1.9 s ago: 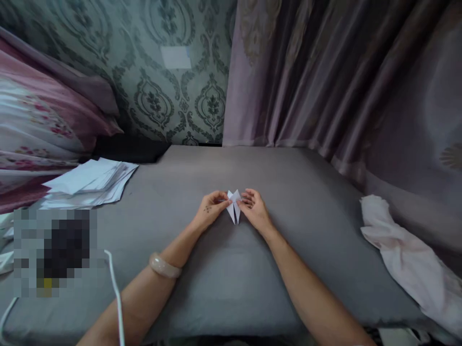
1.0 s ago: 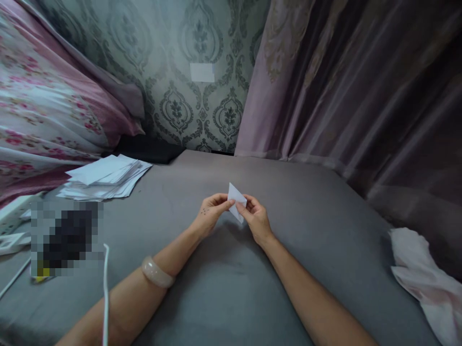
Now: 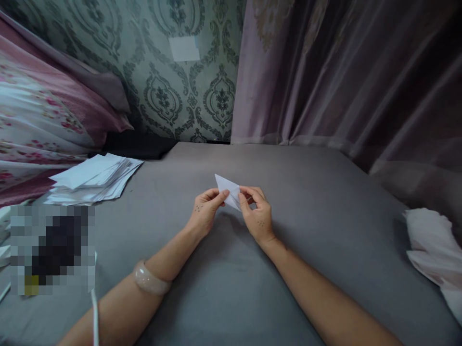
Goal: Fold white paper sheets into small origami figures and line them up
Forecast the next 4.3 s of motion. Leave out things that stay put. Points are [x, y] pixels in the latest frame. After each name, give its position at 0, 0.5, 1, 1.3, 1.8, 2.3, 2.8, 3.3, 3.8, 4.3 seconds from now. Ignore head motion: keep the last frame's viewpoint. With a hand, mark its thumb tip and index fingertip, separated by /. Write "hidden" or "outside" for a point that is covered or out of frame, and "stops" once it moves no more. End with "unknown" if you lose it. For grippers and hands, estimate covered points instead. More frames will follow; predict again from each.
white folded origami paper: [230, 191] [229, 188] [237, 194] [237, 194] [234, 197] [232, 197] [233, 199] [233, 203] stops
left hand: [229, 192]/[228, 194] [231, 192]/[232, 191] [231, 194]/[234, 192] [232, 195]/[235, 193] [235, 197]/[233, 197] stops
right hand: [242, 195]/[238, 189] [236, 198]/[234, 194] [240, 192]/[237, 194] [241, 192]/[237, 194] [238, 196]/[235, 198] [232, 200]/[232, 196] [234, 199]/[233, 198] [234, 201]/[234, 203] [237, 196]/[234, 199] [239, 196]/[235, 203]

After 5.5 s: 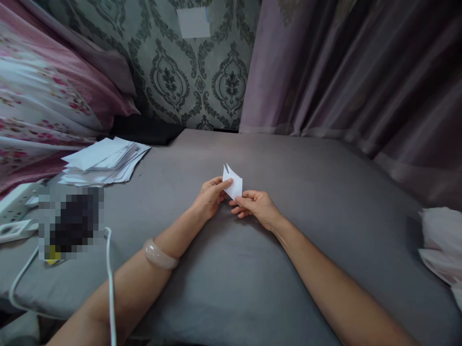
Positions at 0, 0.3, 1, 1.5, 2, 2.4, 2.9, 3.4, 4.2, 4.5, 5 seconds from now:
white folded origami paper: [233, 185] [233, 185] [236, 191] [237, 200] stops
left hand: [235, 180]/[233, 181] [236, 179]/[235, 182] [237, 184]/[238, 187] [225, 201]/[234, 197] [229, 199]/[230, 201] [229, 196]/[227, 204] [230, 195]/[225, 203] [230, 196]/[225, 203] [229, 197]/[226, 202] [229, 197]/[226, 202] [227, 198]/[230, 195]
right hand: [233, 198]/[233, 200] [233, 194]/[234, 201] [247, 197]/[239, 189] [246, 203]/[239, 200] [248, 200]/[242, 200] [243, 195]/[243, 201] [241, 194]/[244, 198] [245, 192]/[244, 195] [243, 194]/[245, 199] [243, 194]/[244, 199] [244, 195]/[241, 195]

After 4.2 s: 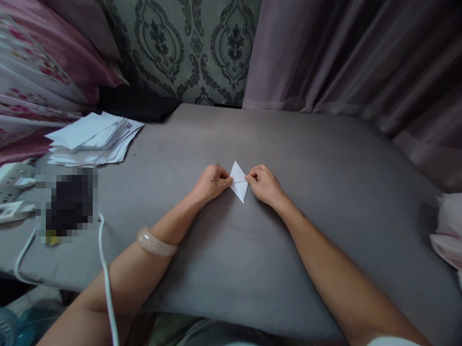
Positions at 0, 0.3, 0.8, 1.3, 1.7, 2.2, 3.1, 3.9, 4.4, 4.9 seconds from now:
white folded origami paper: [239, 182] [238, 182] [239, 182] [240, 182] [239, 182] [240, 182] [233, 185] [246, 171] [245, 177] [243, 176]
left hand: [232, 179]/[229, 185] [232, 180]/[229, 185] [230, 180]/[233, 178] [231, 190]/[236, 192] [226, 189]/[229, 195] [233, 182]/[229, 189] [236, 174]/[229, 172] [242, 175]/[246, 174] [233, 177]/[237, 183] [236, 180]/[235, 186]
right hand: [247, 176]/[249, 182] [247, 177]/[248, 182] [248, 177]/[245, 178] [249, 188]/[238, 188] [251, 186]/[242, 187] [259, 182]/[248, 181] [246, 177]/[247, 167] [250, 179]/[244, 175] [255, 182]/[248, 182] [251, 180]/[250, 183]

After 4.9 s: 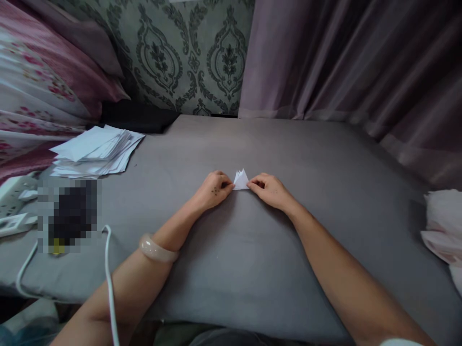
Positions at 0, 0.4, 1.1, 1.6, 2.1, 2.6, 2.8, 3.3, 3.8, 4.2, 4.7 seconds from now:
left hand: [233, 186]/[233, 191] [233, 185]/[231, 191] [234, 187]/[229, 190] [233, 188]/[231, 188] [234, 190]/[247, 191] [233, 185]/[236, 190] [227, 188]/[235, 193] [223, 191]/[237, 193] [228, 194]/[240, 191] [227, 194]/[237, 195] [234, 189]/[233, 189]
right hand: [248, 185]/[247, 188] [248, 183]/[248, 186] [247, 183]/[248, 186] [247, 184]/[249, 185] [252, 177]/[251, 175] [242, 186]/[243, 180] [239, 187]/[242, 179] [243, 187]/[241, 180] [245, 189]/[242, 180] [248, 189]/[244, 180] [250, 189]/[247, 185]

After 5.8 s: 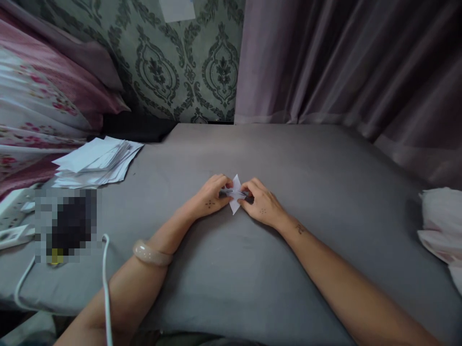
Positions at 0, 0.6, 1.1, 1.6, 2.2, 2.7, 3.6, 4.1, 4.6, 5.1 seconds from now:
left hand: [231, 196]/[232, 190] [234, 193]/[231, 196] [238, 203]/[233, 194] [233, 198]/[232, 188] [229, 191]/[231, 192] [220, 191]/[231, 187] [225, 194]/[234, 189] [240, 199]/[237, 199] [232, 191]/[233, 194] [240, 188]/[238, 188]
right hand: [241, 200]/[241, 193] [241, 198]/[240, 196] [240, 202]/[242, 195] [257, 191]/[250, 182] [257, 187]/[251, 180] [250, 193]/[244, 187] [256, 188]/[246, 180] [246, 195]/[241, 187] [244, 195]/[239, 189] [243, 194]/[243, 190]

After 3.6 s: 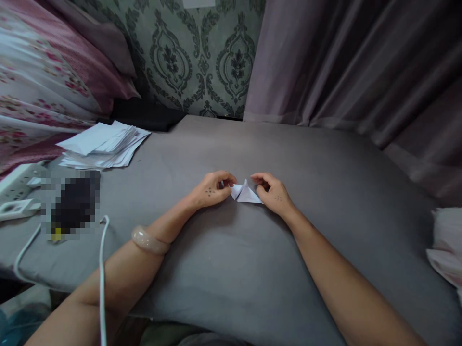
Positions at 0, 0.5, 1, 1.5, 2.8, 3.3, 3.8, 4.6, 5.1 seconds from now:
left hand: [228, 190]/[237, 186] [243, 197]/[239, 196] [236, 188]/[235, 190] [243, 186]/[242, 186] [244, 186]/[246, 187] stops
right hand: [259, 187]/[250, 178] [249, 193]/[245, 184] [247, 193]/[242, 186] [246, 192]/[247, 188] [244, 179]/[246, 186] [246, 183]/[249, 186] [246, 182]/[248, 184] [246, 185]/[246, 186] [248, 183]/[248, 188]

